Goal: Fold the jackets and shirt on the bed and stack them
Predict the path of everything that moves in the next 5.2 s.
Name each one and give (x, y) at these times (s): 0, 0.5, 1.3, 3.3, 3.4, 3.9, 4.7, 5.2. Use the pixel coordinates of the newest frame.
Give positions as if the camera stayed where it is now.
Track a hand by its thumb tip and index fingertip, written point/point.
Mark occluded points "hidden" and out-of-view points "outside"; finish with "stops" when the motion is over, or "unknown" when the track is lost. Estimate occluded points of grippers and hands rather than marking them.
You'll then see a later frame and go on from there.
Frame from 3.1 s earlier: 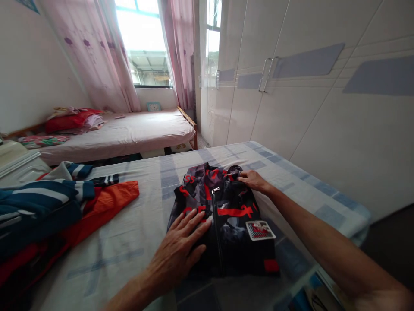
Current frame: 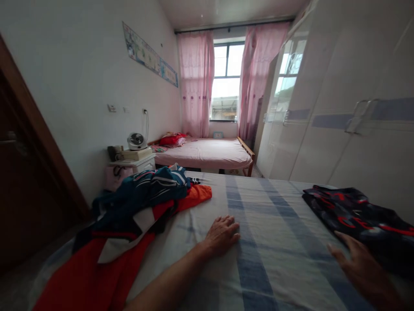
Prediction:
teal varsity jacket with grey sleeves: (149, 190) (155, 187) (236, 235) (290, 221) (273, 218) (249, 231) stops
left hand: (238, 238)/(239, 227) (148, 187)/(141, 176) outside/(285, 303) (200, 127)/(202, 126) (214, 130)/(211, 128) (203, 211)/(203, 207) (186, 209)/(186, 196) (208, 248)/(213, 237)
right hand: (317, 239)/(318, 225) (284, 234)/(284, 225) (284, 235)/(281, 227) outside (402, 131)/(387, 133) (318, 237)/(314, 232) (302, 306)/(300, 264) (310, 303)/(285, 263)

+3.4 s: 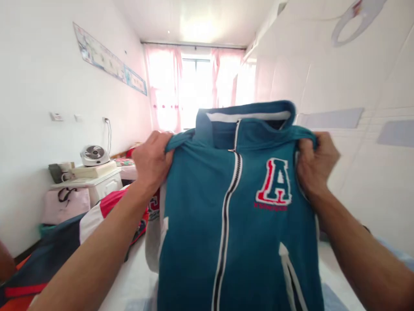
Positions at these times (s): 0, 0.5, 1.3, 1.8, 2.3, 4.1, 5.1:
teal varsity jacket with grey sleeves: (233, 216) (221, 233) (220, 235) (219, 236) (224, 235) hidden (198, 227)
left hand: (175, 141)/(174, 138) (174, 224)/(175, 219) (154, 225)/(154, 210) (180, 262)/(186, 249) (192, 254)/(191, 234) unknown
right hand: (304, 137)/(299, 138) (274, 224)/(272, 222) (266, 292)/(261, 253) (271, 286)/(250, 255) (269, 281)/(248, 254) (232, 198)/(228, 196) (252, 145)/(253, 151)

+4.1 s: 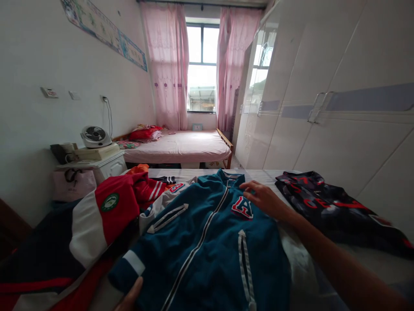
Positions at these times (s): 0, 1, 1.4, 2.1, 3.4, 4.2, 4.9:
teal varsity jacket with grey sleeves: hidden (203, 221) (225, 185) (227, 227) (229, 230) (235, 227) (230, 222)
right hand: (244, 192)/(239, 189) (274, 129)/(273, 137) (298, 127)/(299, 133) (311, 231)/(310, 235) (274, 222)/(269, 218) (274, 224)/(269, 221) (283, 221)/(281, 207)

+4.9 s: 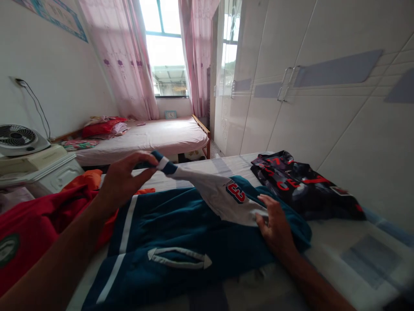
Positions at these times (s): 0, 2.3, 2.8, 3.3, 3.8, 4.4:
teal varsity jacket with grey sleeves: (201, 232) (209, 237) (207, 236) (201, 231) (203, 228) (204, 229)
left hand: (158, 172)/(157, 166) (203, 233)/(209, 221) stops
right hand: (259, 213)/(257, 199) (238, 186)/(237, 187) (237, 186)/(237, 187) unknown

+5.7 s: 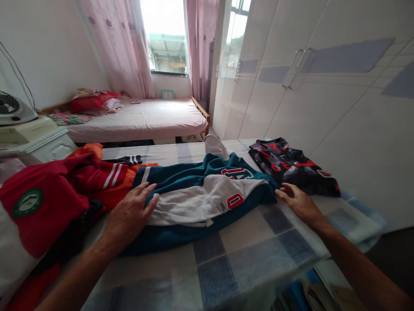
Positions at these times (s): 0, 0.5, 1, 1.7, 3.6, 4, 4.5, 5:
teal varsity jacket with grey sleeves: (201, 200) (196, 203) (206, 210) (207, 223) (207, 223) (211, 223) (209, 223) (216, 224)
left hand: (159, 198)/(158, 188) (132, 208)/(120, 207) unknown
right hand: (276, 190)/(279, 185) (264, 184)/(267, 179) (308, 198)/(306, 197) (280, 212)/(272, 196) (255, 176)/(255, 175) (264, 178)/(258, 180) (258, 169)/(257, 169) (263, 182)/(252, 179)

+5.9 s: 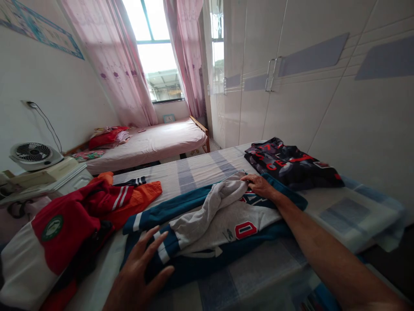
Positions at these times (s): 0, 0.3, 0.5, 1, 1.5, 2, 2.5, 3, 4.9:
teal varsity jacket with grey sleeves: (210, 225) (210, 226) (211, 229) (211, 225) (206, 228) (208, 226) (211, 225) (206, 227) (234, 215)
left hand: (165, 263)/(164, 234) (164, 251)/(168, 241) (162, 269)/(177, 263) (144, 259)/(163, 247) (150, 220)/(145, 212) (148, 224)/(151, 216) (175, 237)/(175, 219) (129, 234)/(128, 223) (180, 189)/(186, 190)
right hand: (251, 185)/(240, 182) (249, 193)/(232, 184) (246, 194)/(232, 184) (245, 187)/(239, 187) (240, 182)/(239, 183) (246, 172)/(243, 175) (226, 195)/(223, 186) (238, 194)/(232, 181) (202, 205)/(187, 195)

